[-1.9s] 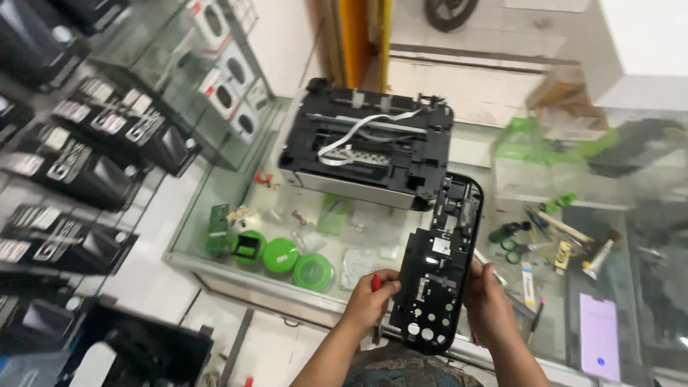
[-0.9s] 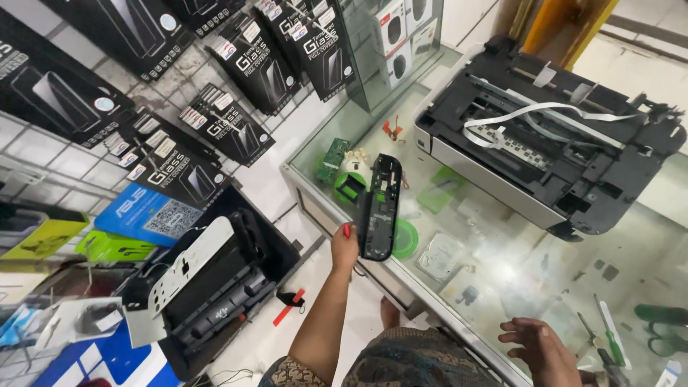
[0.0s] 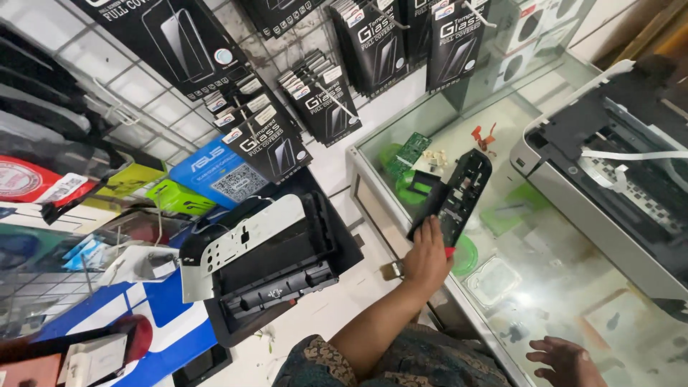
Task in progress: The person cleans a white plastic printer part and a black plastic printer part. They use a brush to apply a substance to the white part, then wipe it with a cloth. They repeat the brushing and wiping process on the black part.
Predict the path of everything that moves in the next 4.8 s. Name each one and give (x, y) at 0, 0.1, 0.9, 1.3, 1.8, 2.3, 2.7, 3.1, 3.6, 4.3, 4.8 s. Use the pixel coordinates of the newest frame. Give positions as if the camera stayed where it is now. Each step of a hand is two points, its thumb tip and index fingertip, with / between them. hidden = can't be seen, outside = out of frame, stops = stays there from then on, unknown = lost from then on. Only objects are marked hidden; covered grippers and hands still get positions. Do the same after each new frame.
black plastic printer panel: (455, 199) (443, 182) (443, 156) (432, 163) stops
white plastic printer faceplate: (251, 233) (251, 233) (251, 233) (251, 233) (251, 233) (251, 233) (251, 233) (251, 233) (251, 233) (247, 229) (237, 230)
red-handled paintbrush: (417, 262) (402, 248) (395, 217) (502, 291) (489, 337) (421, 343) (419, 317) (402, 296) (380, 298) (381, 296) (367, 299)
left hand: (453, 254)/(432, 215) (437, 234)/(417, 201) (420, 199)/(411, 169) (484, 263)/(500, 280) (490, 330)/(492, 341) (416, 336)/(423, 347) (418, 312)/(424, 321) (406, 296)/(410, 300) (383, 294)/(389, 295) (390, 296)/(394, 294) (376, 297)/(382, 297)
right hand: (581, 346)/(543, 338) (579, 349)/(545, 346) (586, 380)/(556, 370) outside/(684, 386) (584, 373)/(592, 364) (550, 281)/(558, 265) (547, 265)/(549, 253) (485, 219)/(486, 218) (456, 185)/(453, 176) (287, 224)/(282, 197) (277, 227)/(265, 201)

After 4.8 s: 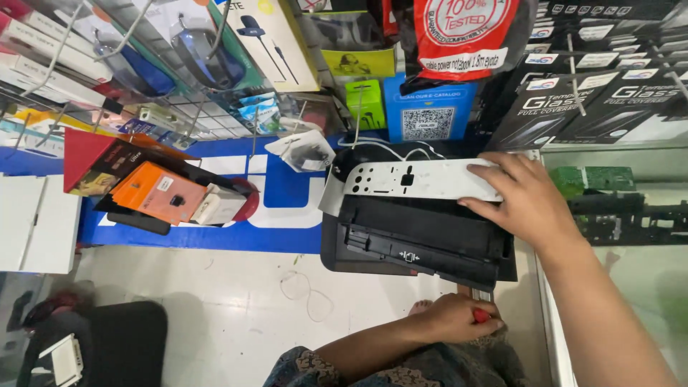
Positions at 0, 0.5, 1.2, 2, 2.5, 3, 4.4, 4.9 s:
white plastic printer faceplate: (423, 180) (432, 183) (588, 345) outside outside stops
red-handled paintbrush: (483, 315) (482, 317) (489, 344) outside outside outside outside outside
left hand: (499, 322)/(497, 322) (499, 324)/(495, 323) (507, 352)/(506, 354) outside (597, 377)/outside outside outside outside
right hand: (463, 202)/(472, 169) (502, 168)/(499, 183) outside outside outside outside outside outside

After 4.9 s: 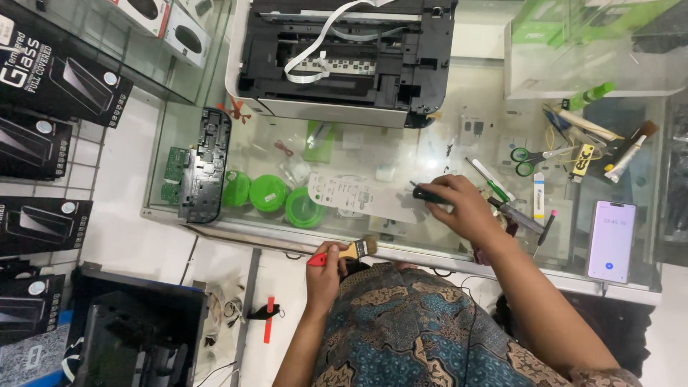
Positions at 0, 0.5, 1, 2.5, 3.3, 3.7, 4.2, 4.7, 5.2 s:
red-handled paintbrush: (343, 253) (341, 256) (344, 254) (388, 204) (379, 201) (373, 204) (357, 201) (340, 195) (329, 191)
small dark green spray bottle: (431, 195) (410, 196) (444, 149) (447, 143) stops
left hand: (334, 247)/(346, 249) (333, 251)/(345, 252) (336, 248)/(348, 250) (388, 202)/(392, 201) (380, 199)/(382, 197) (378, 204)/(379, 200) (360, 204)/(361, 196) (342, 197)/(343, 193) (330, 196)/(333, 190)
right hand: (429, 205)/(422, 186) (415, 208)/(406, 193) (442, 154)/(459, 125) (412, 223)/(420, 190) (412, 223)/(421, 189) (413, 223)/(420, 190) (405, 229)/(420, 182) (401, 222)/(411, 187) (402, 221)/(411, 188)

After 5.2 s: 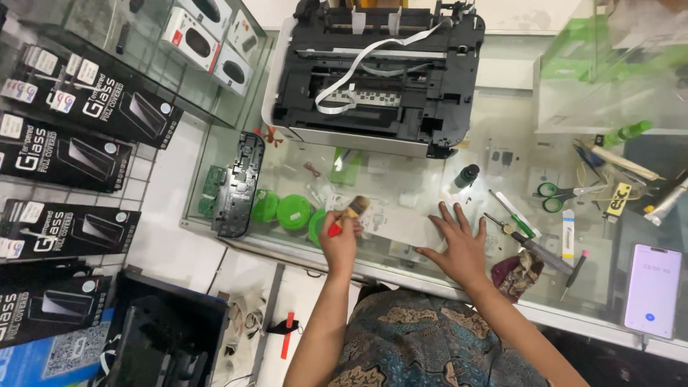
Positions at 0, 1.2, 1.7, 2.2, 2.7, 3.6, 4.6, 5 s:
red-handled paintbrush: (348, 215) (396, 227) (412, 225) (360, 220) (344, 219) (350, 224) (361, 236) (370, 218)
left hand: (349, 219)/(352, 214) (399, 230)/(402, 229) (414, 226)/(416, 226) (365, 223)/(367, 218) (352, 218)/(353, 218) (352, 222)/(352, 221) (365, 239)/(365, 238) (375, 215)/(377, 220)
right hand: (418, 250)/(429, 217) (416, 248)/(429, 215) (418, 250)/(430, 214) (418, 250)/(431, 215) (417, 249)/(431, 216) (425, 264)/(438, 227) stops

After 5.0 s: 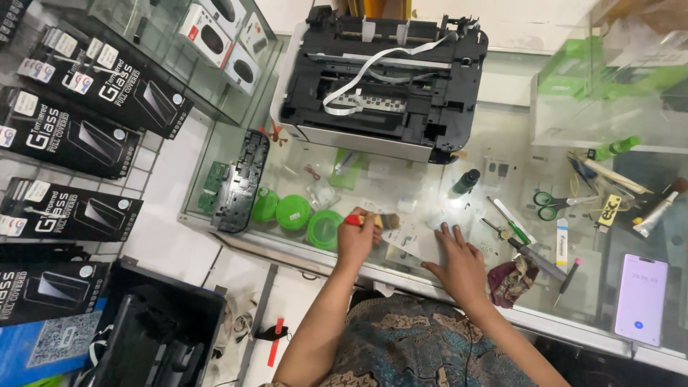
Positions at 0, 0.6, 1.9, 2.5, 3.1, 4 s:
white plastic printer faceplate: (405, 234) (405, 234) (405, 234) (405, 234) (436, 231) (461, 247)
red-handled paintbrush: (372, 220) (367, 214) (354, 220) (359, 213) (367, 217) (398, 246)
left hand: (377, 217)/(378, 222) (364, 212)/(367, 217) (359, 223)/(357, 220) (359, 206)/(358, 211) (371, 221)/(373, 215) (395, 247)/(404, 245)
right hand: (423, 266)/(436, 232) (424, 267)/(435, 233) (424, 265)/(438, 232) (423, 265)/(437, 232) (436, 274)/(458, 229) (481, 242)/(442, 252)

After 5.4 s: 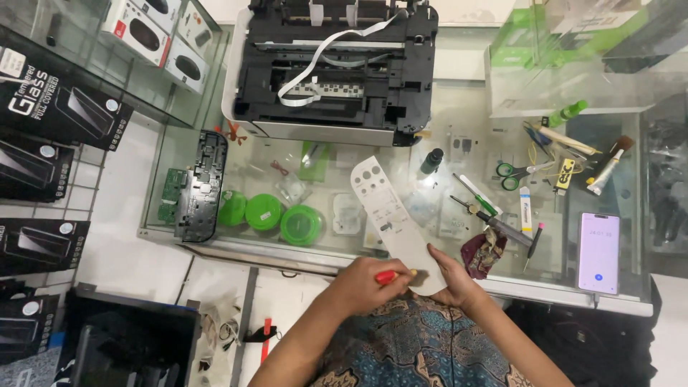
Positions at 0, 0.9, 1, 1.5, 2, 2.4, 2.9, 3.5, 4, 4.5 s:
white plastic printer faceplate: (396, 226) (391, 234) (391, 234) (396, 241) (392, 238) (393, 240) (393, 239) (393, 236) (394, 233) (379, 211)
red-handled paintbrush: (402, 277) (366, 245) (361, 243) (327, 208) (346, 208) (341, 195) (343, 218) (376, 253) (362, 245) (281, 219)
left hand: (404, 282)/(407, 285) (367, 244)/(370, 247) (362, 238)/(365, 243) (328, 211)/(332, 207) (349, 210)/(353, 207) (343, 196)/(348, 194) (344, 211)/(348, 216) (381, 249)/(382, 252) (360, 243)/(363, 245) (305, 241)/(289, 217)
right hand: (432, 246)/(401, 258) (423, 247)/(396, 271) (422, 247)/(395, 272) (426, 250)/(401, 272) (419, 246)/(396, 273) (418, 247)/(396, 274) (419, 247)/(398, 273) (418, 244)/(395, 270) (419, 244)/(397, 265) (401, 233)/(408, 233)

